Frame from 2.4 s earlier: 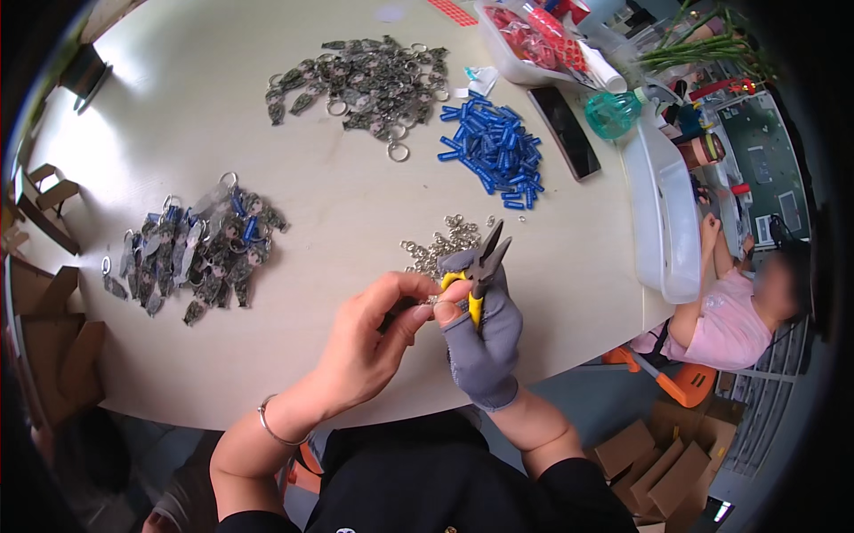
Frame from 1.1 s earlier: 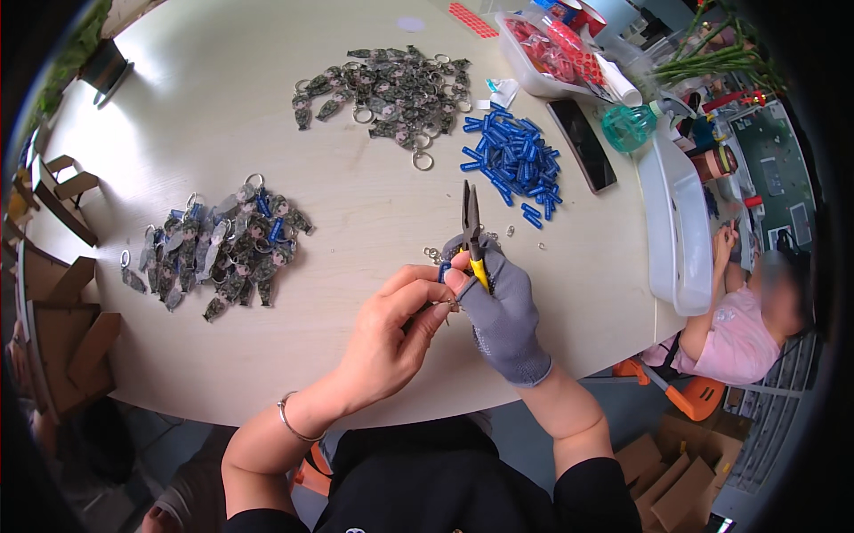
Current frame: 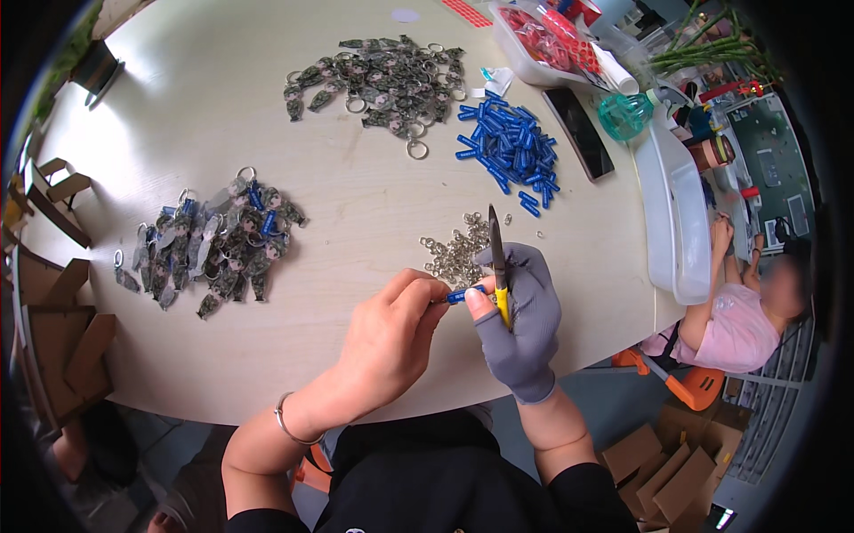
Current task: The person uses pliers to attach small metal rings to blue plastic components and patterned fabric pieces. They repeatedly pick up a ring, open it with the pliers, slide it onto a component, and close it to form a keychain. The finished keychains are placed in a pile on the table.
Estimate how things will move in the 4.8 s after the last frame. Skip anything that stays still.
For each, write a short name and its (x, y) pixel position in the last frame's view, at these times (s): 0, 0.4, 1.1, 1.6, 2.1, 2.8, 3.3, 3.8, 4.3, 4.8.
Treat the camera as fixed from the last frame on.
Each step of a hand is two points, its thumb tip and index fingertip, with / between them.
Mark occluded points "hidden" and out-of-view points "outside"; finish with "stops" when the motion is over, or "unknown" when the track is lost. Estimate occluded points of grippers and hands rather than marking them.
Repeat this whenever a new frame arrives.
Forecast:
yellow-handled pliers: (500, 269) (503, 274) (498, 276) (507, 305) (506, 300) (511, 315) (498, 323) (503, 330) stops
camouflage figure keychain: (430, 306) (419, 310) hidden hidden (414, 295) (423, 317) stops
left hand: (440, 309)/(442, 297) (441, 307)/(443, 300) (444, 304)/(447, 305) (434, 290)/(435, 301) (451, 310)/(444, 294) (426, 306)/(437, 286) (427, 313)/(432, 291) stops
right hand: (471, 293)/(483, 287) (471, 300)/(483, 293) (470, 309)/(480, 312) (503, 327)/(529, 303) (513, 316)/(525, 291) (515, 331)/(534, 310) (491, 341)/(517, 329) (499, 343)/(524, 331) (492, 339)/(516, 327) (500, 338)/(523, 326)

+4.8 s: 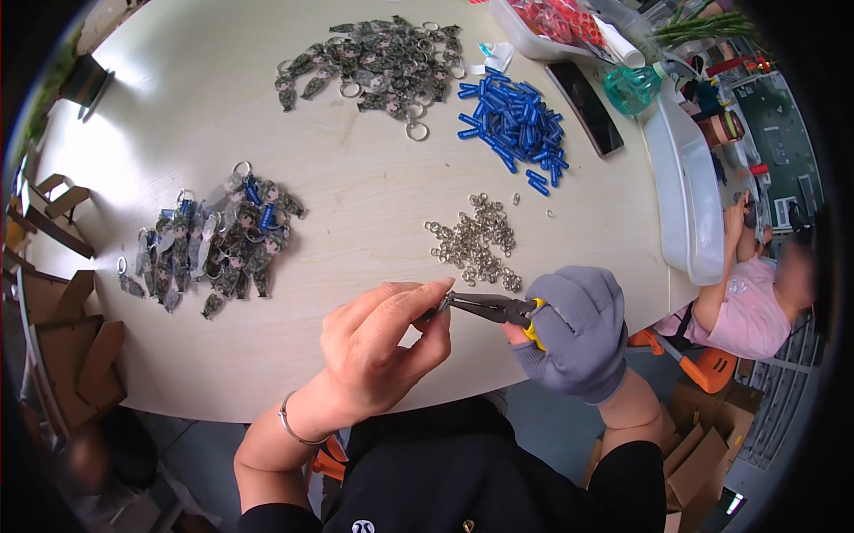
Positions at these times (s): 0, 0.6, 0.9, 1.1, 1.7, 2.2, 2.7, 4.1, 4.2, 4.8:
yellow-handled pliers: (515, 312) (514, 258) (552, 219) (572, 207) (557, 198) (491, 285) (492, 286) (504, 270) (494, 275) (475, 292)
camouflage figure keychain: hidden hidden hidden (386, 101) (436, 223) (434, 281) (434, 275) (413, 302) (405, 302) (417, 320)
small metal ring link: hidden hidden hidden hidden hidden hidden hidden (482, 302) (476, 306) (457, 318)
left hand: (433, 308)/(445, 280) (286, 218)/(282, 198) (356, 135)/(373, 104) (382, 119)/(383, 96) (444, 229)/(448, 227) (462, 295)/(468, 293) (458, 281)/(467, 286) (441, 318)/(420, 303) (444, 318)/(432, 301) (443, 342)/(445, 308)
right hand: (511, 325)/(534, 313) (501, 279)/(528, 279) (535, 235)/(550, 237) (555, 225)/(561, 225) (542, 217)/(550, 218) (479, 295)/(502, 282) (476, 289)/(493, 273) (491, 303)/(501, 290) (486, 309)/(496, 293) (469, 320)/(485, 305)

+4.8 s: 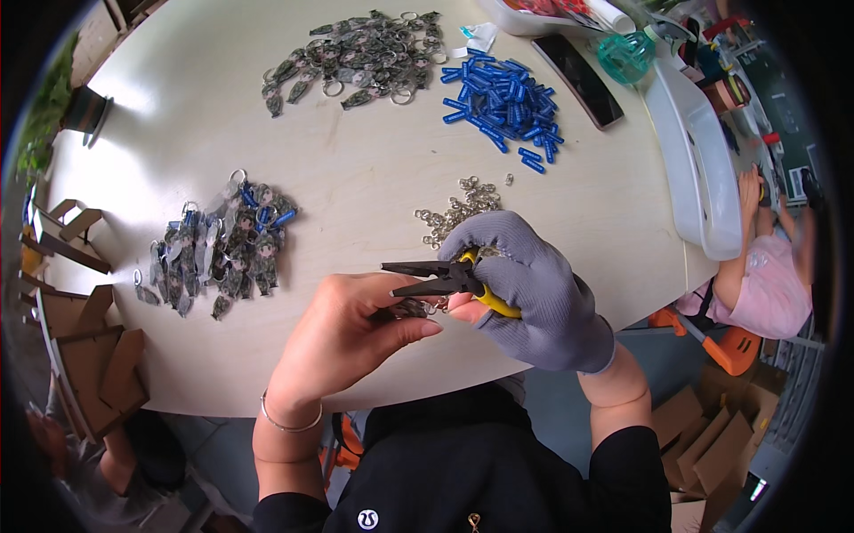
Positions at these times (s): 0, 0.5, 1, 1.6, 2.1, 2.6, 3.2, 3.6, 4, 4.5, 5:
yellow-handled pliers: (460, 277) (452, 274) (446, 259) (460, 237) (501, 260) (501, 205) (495, 110) (461, 196) (492, 217) (481, 236) (482, 253)
camouflage figure keychain: (407, 309) (415, 313) (428, 308) (417, 295) (431, 295) (426, 290) (420, 283) (417, 280) (419, 288) (413, 290) (406, 292)
small metal ring link: (443, 305) (442, 306) (443, 300) (442, 287) (461, 284) (448, 271) (446, 262) (446, 269) (452, 275) (445, 279) (444, 275)
blue plastic charm: hidden hidden hidden hidden hidden hidden (498, 133) (437, 232) (476, 252) (464, 273) (466, 279)
left hand: (435, 330)/(436, 295) (429, 329)/(438, 298) (428, 318)/(434, 296) (436, 309)/(436, 281) (455, 295)/(458, 279) (436, 278)/(443, 273) (433, 272)/(438, 265) (448, 281)/(452, 276) (445, 285)/(447, 277) (440, 289)/(443, 276) (445, 283)/(448, 273)
right hand: (456, 307)/(471, 290) (454, 309)/(463, 289) (454, 297)/(461, 280) (453, 278)/(458, 271) (467, 283)/(477, 272) (485, 228)/(491, 221) (489, 142)/(498, 133) (444, 239)/(451, 230) (480, 260)/(487, 246) (469, 276)/(477, 264) (468, 288)/(473, 271)

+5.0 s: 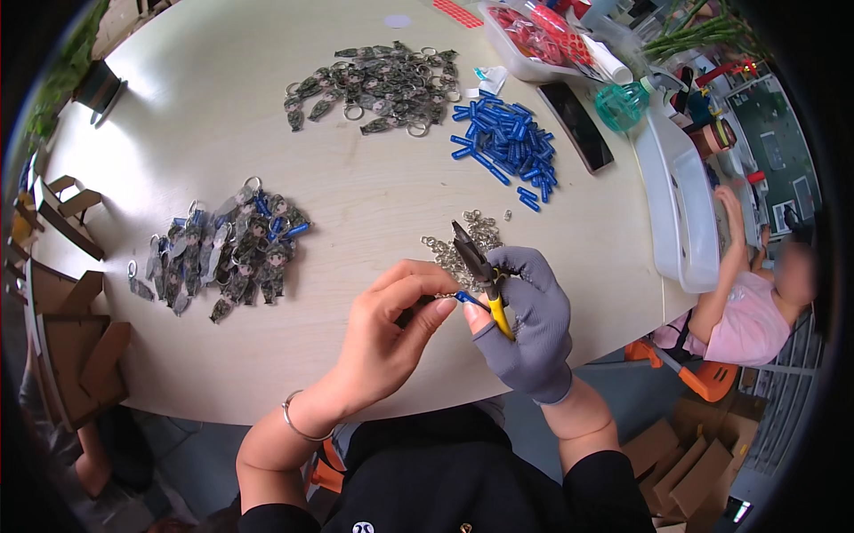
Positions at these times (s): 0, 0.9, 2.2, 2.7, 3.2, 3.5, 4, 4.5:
yellow-handled pliers: (486, 277) (503, 290) (507, 313) (494, 330) (490, 348) (488, 351) (492, 351) (493, 343)
camouflage figure keychain: (414, 309) (418, 306) (429, 307) (427, 322) (426, 335) (425, 337) hidden hidden
small metal ring link: (450, 296) (440, 289) (439, 298) (431, 320) (429, 334) stops
blue plastic charm: (470, 300) (450, 302) hidden hidden hidden hidden hidden hidden
left hand: (450, 303)/(453, 294) (437, 277)/(435, 297) (429, 298)/(429, 286) (419, 315)/(428, 295) (417, 329)/(426, 308) (420, 331)/(425, 313) (420, 326)/(428, 315) (411, 319)/(425, 306)
right hand: (471, 308)/(477, 293) (514, 306)/(529, 280) (504, 333)/(526, 319) (485, 356)/(511, 345) (485, 363)/(510, 356) (486, 368)/(509, 355) (486, 372)/(512, 358) (488, 360)/(513, 347)

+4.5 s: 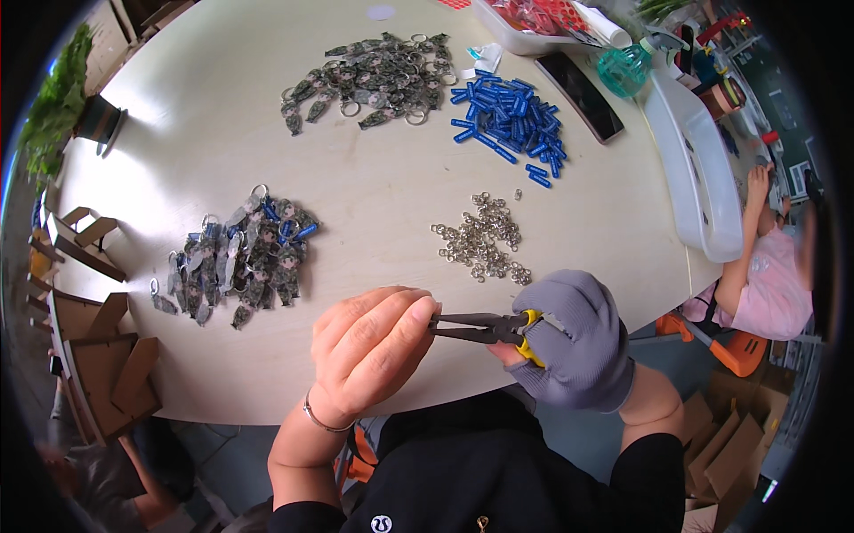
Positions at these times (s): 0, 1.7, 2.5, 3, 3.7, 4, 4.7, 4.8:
yellow-handled pliers: (507, 328) (552, 201) (571, 193) (580, 194) (575, 192) (576, 195) (479, 243) (478, 244)
camouflage figure keychain: hidden (376, 111) (406, 174) (405, 273) (419, 273) (429, 279) (436, 306) (435, 306)
small metal ring link: hidden hidden hidden hidden (550, 216) (552, 219) (463, 286) (463, 286)
camouflage figure keychain: hidden hidden (401, 135) (409, 151) stops
left hand: (421, 309)/(428, 295) (385, 119)/(374, 120) (400, 153)/(406, 137) (406, 254)/(417, 251) (429, 275)/(436, 267) (447, 284)/(452, 268) (464, 312)/(464, 292) (464, 312)/(464, 293)
right hand: (504, 345)/(528, 331) (540, 233)/(540, 227) (553, 220)/(553, 212) (568, 220)/(572, 218) (559, 219)/(565, 219) (554, 225)/(561, 222) (475, 287)/(481, 272) (475, 288)/(480, 272)

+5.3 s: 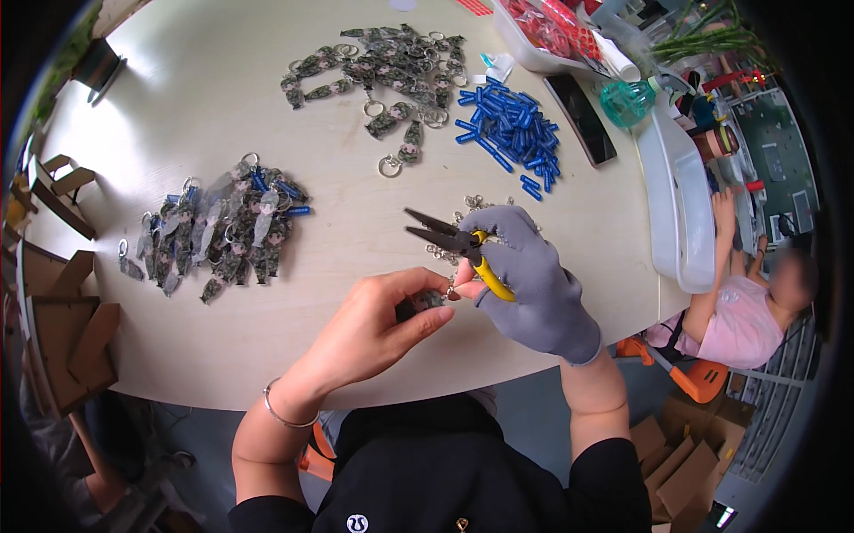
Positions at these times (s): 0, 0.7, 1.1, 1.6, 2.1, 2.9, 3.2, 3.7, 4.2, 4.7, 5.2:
yellow-handled pliers: (467, 245) (488, 255) (550, 170) (515, 208) (468, 264) (466, 255) (466, 255) (473, 233) (459, 231) (483, 270) (474, 272)
camouflage figure keychain: (422, 302) (419, 306) (423, 304) (414, 299) hidden hidden hidden (402, 298) hidden hidden hidden
small metal ring link: (452, 289) (447, 293) (452, 291) (445, 283) hidden hidden hidden (429, 279) (425, 270) (420, 262) (420, 265)
blue plastic charm: hidden hidden (540, 188) (489, 241) (460, 280) (453, 297) (445, 302) (442, 280) (430, 273) (425, 278) (413, 281)
left hand: (450, 319)/(441, 296) (436, 299)/(443, 287) (441, 299)/(445, 290) (435, 293)/(437, 285) (436, 296)/(439, 282) (432, 296)/(441, 286) (425, 296)/(433, 288) (425, 288)/(431, 280) (419, 265)/(427, 272) (411, 254)/(417, 269) (417, 255)/(420, 266)
right hand: (466, 287)/(470, 274) (454, 293)/(461, 282) (536, 199)/(545, 195) (502, 248)/(513, 233) (488, 271)/(485, 240) (465, 306)/(475, 297) (459, 308)/(474, 298) (453, 288)/(469, 284) (445, 281)/(464, 275) (498, 302)/(515, 277) (501, 291)/(512, 277)

